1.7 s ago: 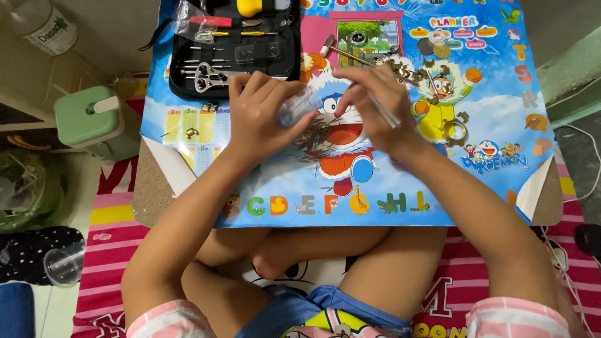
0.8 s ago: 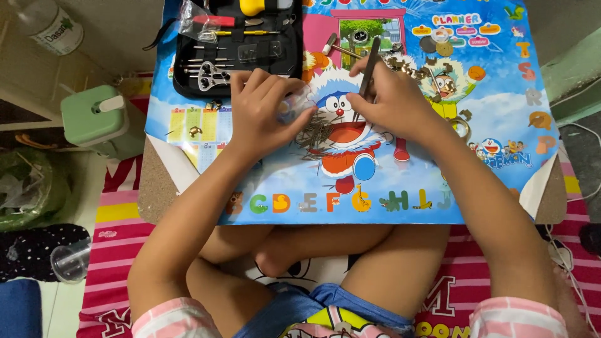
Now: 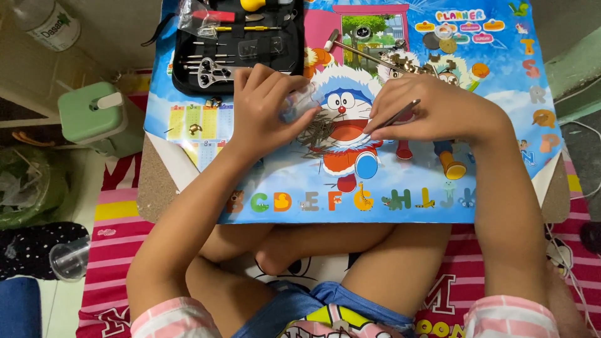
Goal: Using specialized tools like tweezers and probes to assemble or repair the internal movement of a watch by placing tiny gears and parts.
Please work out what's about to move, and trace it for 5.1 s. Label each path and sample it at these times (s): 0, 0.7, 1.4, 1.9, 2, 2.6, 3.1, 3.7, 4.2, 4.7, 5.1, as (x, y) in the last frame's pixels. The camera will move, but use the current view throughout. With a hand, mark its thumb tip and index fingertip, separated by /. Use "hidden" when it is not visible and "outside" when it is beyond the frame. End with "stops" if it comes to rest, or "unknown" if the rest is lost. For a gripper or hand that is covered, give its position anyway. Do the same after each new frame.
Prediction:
metal tweezers: (387, 121) (387, 122) (395, 92) (372, 116) (372, 115) (370, 110) (370, 110) (368, 108) (368, 109) (379, 100) (406, 76)
small clear plastic container: (300, 102) (300, 104) (312, 115) (298, 100) (298, 101) (299, 102) (301, 103) stops
left hand: (317, 104)/(306, 85) (318, 106)/(308, 85) (325, 121)/(320, 98) (317, 101)/(307, 84) (316, 100)/(307, 83) (318, 102)/(308, 84) (319, 103)/(311, 86) stops
right hand: (380, 140)/(368, 132) (381, 138)/(372, 133) (363, 111)/(362, 100) (358, 132)/(354, 126) (357, 133)/(352, 127) (354, 131)/(350, 122) (353, 130)/(350, 123) (353, 127)/(352, 122) (349, 125)/(349, 123) (361, 120)/(362, 111) (372, 82)/(373, 81)

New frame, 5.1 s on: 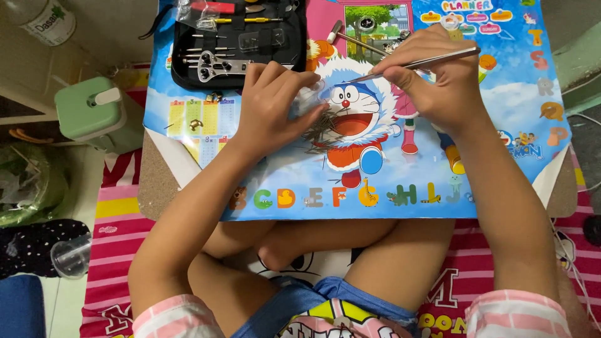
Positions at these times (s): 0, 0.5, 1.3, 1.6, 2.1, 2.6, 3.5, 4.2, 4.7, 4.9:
metal tweezers: (411, 67) (400, 83) (368, 106) (407, 77) (394, 77) (373, 105) (370, 99) (408, 71) (393, 72) (376, 84)
left hand: (324, 98)/(316, 80) (321, 97)/(314, 76) (321, 97)/(314, 77) (321, 97)/(314, 78) (324, 102)/(316, 81) (322, 101)/(314, 79) (321, 100)/(314, 78) (322, 99)/(314, 78) (327, 110)/(321, 91) (329, 112)/(322, 91)
right hand: (377, 73)/(378, 72) (368, 100)/(371, 96) (349, 119)/(353, 118) (371, 93)/(371, 93) (358, 93)/(359, 86) (356, 122)/(354, 116) (356, 116)/(353, 110) (376, 88)/(376, 82) (363, 84)/(361, 81) (349, 99)/(348, 94)

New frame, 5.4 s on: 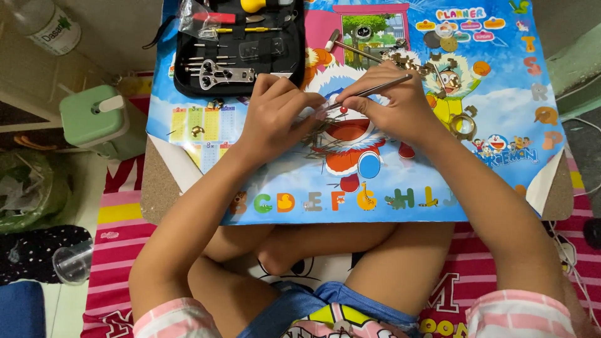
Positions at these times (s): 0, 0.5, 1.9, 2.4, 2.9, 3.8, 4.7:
metal tweezers: (368, 92) (389, 76) (395, 77) (382, 70) (382, 68) (360, 97) (376, 76)
small clear plastic container: (311, 113) (300, 104) (302, 101) (306, 101) (309, 99) (303, 91) (307, 102)
left hand: (320, 110)/(320, 101) (312, 100)/(311, 88) (312, 110)/(301, 82) (318, 109)/(309, 83) (317, 108)/(309, 81) (312, 99)/(300, 74) (318, 109)/(311, 83)
right hand: (339, 105)/(338, 101) (363, 85)/(360, 85) (367, 88)/(368, 87) (376, 63)/(358, 72) (378, 58)/(360, 71) (338, 108)/(340, 108) (374, 73)/(356, 77)

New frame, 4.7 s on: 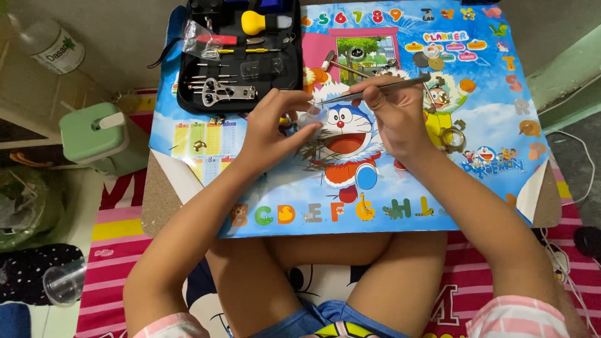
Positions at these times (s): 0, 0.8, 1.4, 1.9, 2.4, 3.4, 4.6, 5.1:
metal tweezers: (374, 90) (353, 118) (362, 107) (389, 79) (371, 87) (365, 89) (387, 78) (389, 80)
small clear plastic container: (309, 115) (298, 104) (301, 103) (307, 111) (309, 118) (303, 114) (305, 105) (304, 102)
left hand: (319, 122)/(313, 97) (304, 106)/(291, 86) (306, 111)/(293, 90) (313, 119)/(303, 95) (319, 123)/(310, 101) (314, 117)/(300, 103) (311, 115)/(295, 97) (310, 112)/(291, 93)
right hand: (372, 87)/(355, 91) (335, 131)/(334, 129) (341, 121)/(338, 117) (381, 82)/(372, 80) (367, 83)/(351, 89) (362, 84)/(350, 91) (386, 64)/(372, 80) (384, 66)/(372, 84)

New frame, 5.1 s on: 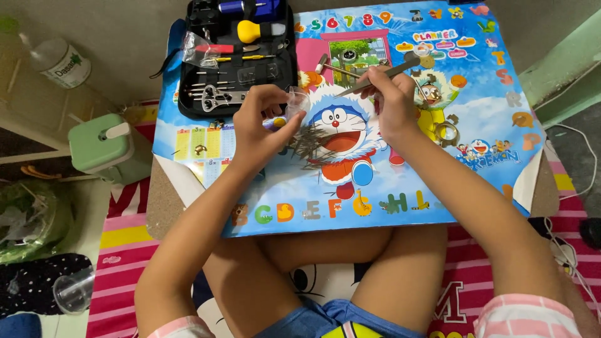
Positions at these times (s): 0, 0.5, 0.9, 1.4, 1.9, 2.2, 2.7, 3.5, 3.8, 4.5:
metal tweezers: (377, 79) (378, 81) (371, 84) (366, 90) (369, 90) (368, 90) (361, 94) (349, 108) stops
small clear plastic container: (296, 102) (295, 102) (296, 102) (287, 92) (289, 96) stops
left hand: (303, 112)/(283, 94) (301, 113)/(283, 94) (301, 112)/(283, 95) (295, 101)/(274, 87) (295, 104)/(275, 87) (293, 101)/(272, 84) (289, 102)/(267, 84) (288, 102)/(268, 85) stops
right hand: (372, 66)/(362, 83) (370, 70)/(360, 87) (356, 79)/(352, 97) (349, 91)/(346, 105) (349, 94)/(344, 107) (353, 92)/(349, 107) (346, 99)/(343, 110) (329, 111)/(332, 110) (330, 115)/(333, 114) (329, 116)/(335, 115)

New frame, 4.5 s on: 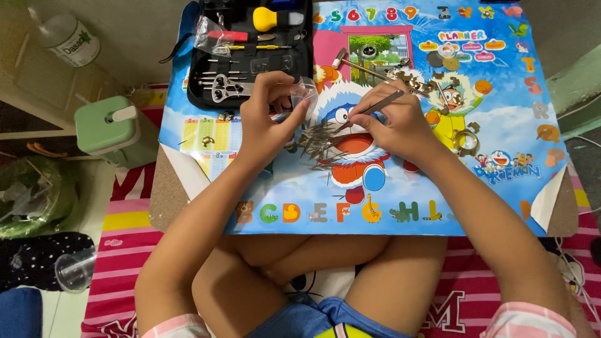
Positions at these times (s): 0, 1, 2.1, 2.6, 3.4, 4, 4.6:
metal tweezers: (368, 112) (415, 83) (395, 91) (363, 114) (365, 115) stops
small clear plastic container: (302, 94) (308, 108) (309, 101) stops
left hand: (306, 100)/(287, 82) (322, 112)/(307, 92) (317, 109)/(303, 88) stops
right hand: (347, 116)/(353, 115) (400, 74)/(385, 87) (378, 90)/(371, 102) (342, 116)/(356, 120) (346, 112)/(362, 131) (341, 119)/(361, 133) (345, 113)/(358, 132)

